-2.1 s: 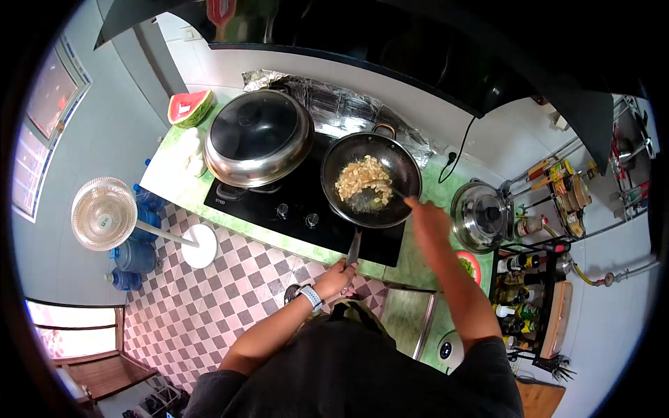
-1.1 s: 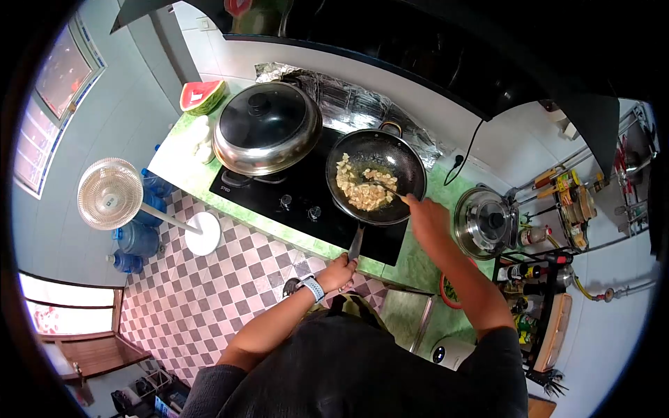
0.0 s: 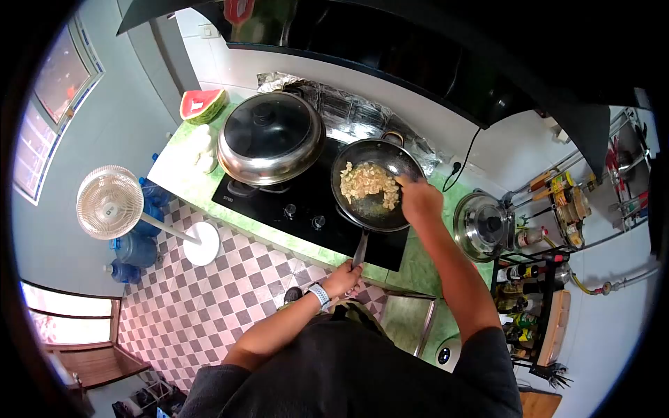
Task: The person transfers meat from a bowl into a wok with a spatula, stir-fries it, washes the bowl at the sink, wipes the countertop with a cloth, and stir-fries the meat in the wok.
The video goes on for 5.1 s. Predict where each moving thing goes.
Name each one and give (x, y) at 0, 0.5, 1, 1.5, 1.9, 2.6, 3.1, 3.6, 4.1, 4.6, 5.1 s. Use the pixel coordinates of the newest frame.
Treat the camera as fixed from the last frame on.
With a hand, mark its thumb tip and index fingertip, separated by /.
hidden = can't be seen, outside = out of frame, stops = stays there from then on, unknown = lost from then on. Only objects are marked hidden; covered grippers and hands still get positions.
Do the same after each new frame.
metal spatula with wooden handle: (395, 179) (396, 174) (404, 169) (387, 172) (392, 178) (366, 193) (382, 226) (357, 205) (356, 186) (411, 211) (432, 194)
right hand: (410, 189)/(408, 183) (405, 182)/(400, 173) (415, 179)/(412, 170) (399, 181)/(395, 172) (406, 191)/(400, 181) (379, 207)/(375, 196) (402, 250)/(399, 232) (362, 221)/(364, 222) (360, 188)/(367, 189) (433, 225)/(431, 218) (450, 191)/(451, 190)

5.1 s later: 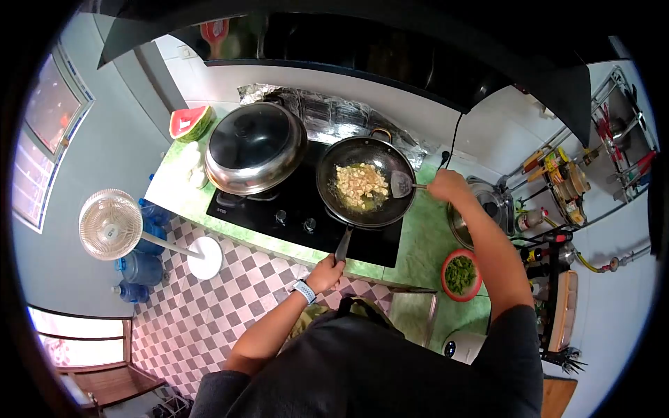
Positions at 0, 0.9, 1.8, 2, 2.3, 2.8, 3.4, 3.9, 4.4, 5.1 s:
metal spatula with wooden handle: (417, 186) (399, 189) (395, 217) (395, 193) (384, 216) (416, 187) (396, 178) (383, 171) (380, 170) (369, 210)
right hand: (435, 180)/(437, 180) (415, 200)/(416, 198) (415, 226)/(414, 222) (414, 205)/(413, 200) (402, 225)/(403, 223) (433, 185)/(434, 191) (407, 183)/(411, 185) (395, 176)/(392, 171) (391, 177)/(388, 170) (380, 229)/(380, 221)

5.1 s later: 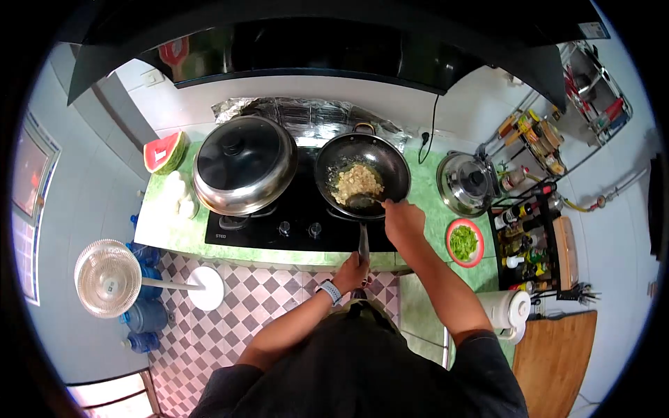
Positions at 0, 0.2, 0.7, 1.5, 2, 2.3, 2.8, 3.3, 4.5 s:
metal spatula with wooden handle: (376, 202) (380, 205) (388, 212) (390, 229) (390, 237) (390, 237) (390, 237) hidden hidden
yellow enamel bowl: hidden (491, 367) (491, 367) (491, 367) (491, 367) (491, 367) (487, 373) outside outside
left hand: (368, 260)/(363, 263) (366, 261)/(360, 262) (366, 265)/(365, 265) (343, 273)/(346, 271) (342, 289)/(343, 290) (322, 305)/(327, 310) (334, 315)/(330, 315) (457, 399)/(455, 395) outside
right hand: (394, 216)/(392, 209) (394, 224)/(391, 215) (403, 227)/(402, 220) (401, 263)/(414, 239) (444, 334)/(448, 322) (448, 377)/(443, 373) (463, 387)/(459, 383) outside outside

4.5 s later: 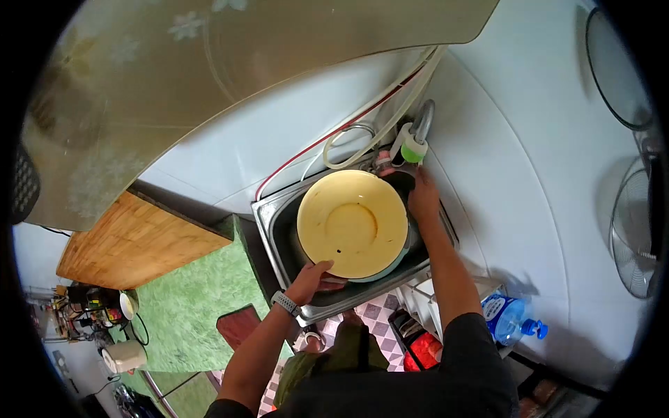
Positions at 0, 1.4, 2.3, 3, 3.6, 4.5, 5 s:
yellow enamel bowl: (352, 224) (389, 221) (396, 240) (382, 229) (376, 220) (284, 259) (314, 245)
left hand: (330, 261)/(338, 262) (262, 304)/(276, 299) (261, 311)/(274, 306) unknown
right hand: (415, 191)/(421, 168) (415, 244)/(413, 238) (423, 262)/(420, 256) (414, 244)/(411, 238) (411, 235)/(410, 232) (329, 265)/(324, 240) (369, 248)/(370, 224)

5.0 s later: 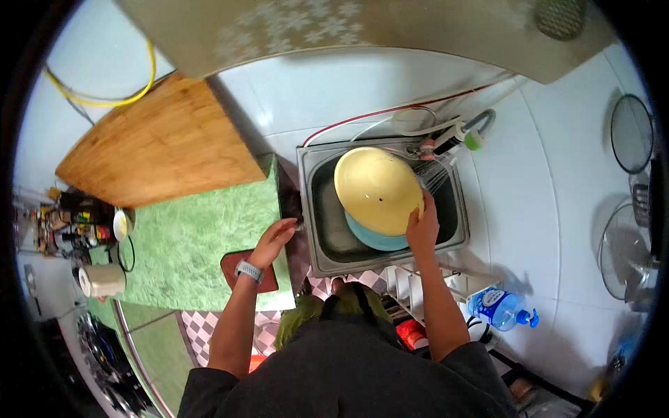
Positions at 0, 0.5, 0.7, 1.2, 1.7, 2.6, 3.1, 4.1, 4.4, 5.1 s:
yellow enamel bowl: (378, 191) (415, 189) (408, 190) (402, 195) (403, 177) (403, 185) (367, 194) (420, 177) (415, 174) (408, 191)
steel wool scrubber: hidden hidden hidden hidden (473, 152) (469, 208) (469, 219) (441, 183) (398, 187) (417, 210)
left hand: (292, 230)/(296, 220) (391, 172)/(390, 183) (382, 180)/(382, 189) (373, 197)/(377, 201) (379, 195)/(382, 192) (378, 202)/(383, 202) (351, 225)/(361, 219) (401, 203)/(393, 191) (396, 190)/(393, 188) (387, 185)/(381, 180)
right hand: (416, 210)/(424, 189) (441, 207)/(438, 202) (437, 202)/(435, 199) (463, 150)/(470, 137) (472, 158)/(473, 154) (483, 214)/(479, 207) (484, 221)/(478, 214) (445, 197)/(447, 178) (397, 214)/(403, 185) (421, 219)/(416, 210)

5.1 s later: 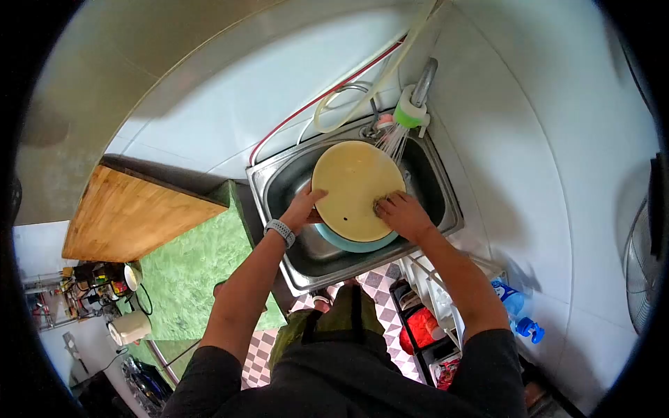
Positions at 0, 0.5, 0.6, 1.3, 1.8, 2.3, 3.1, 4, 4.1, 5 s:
yellow enamel bowl: (359, 191) (360, 195) (357, 185) (376, 189) (372, 192) (385, 200) (366, 191) (353, 181) (350, 178) (394, 204)
steel wool scrubber: (380, 207) (384, 207) (376, 214) (346, 201) (342, 213) (353, 180) (356, 221) (378, 170) (371, 180) (370, 182)
left hand: (327, 194)/(326, 185) (324, 195)/(328, 184) (330, 204)/(324, 183) (346, 210)/(347, 202) (331, 195)/(345, 201) (347, 199)/(356, 205) (321, 194)/(338, 198) (324, 210)/(309, 178) (325, 207)/(309, 175) (355, 201)/(362, 206)
right hand: (388, 216)/(380, 207) (393, 215)/(385, 207) (382, 224)/(376, 214) (352, 211)/(346, 195) (352, 210)/(347, 199) (358, 181)/(365, 165) (359, 227)/(351, 218) (386, 184)/(371, 173) (380, 194)/(363, 179) (375, 185)/(375, 166)

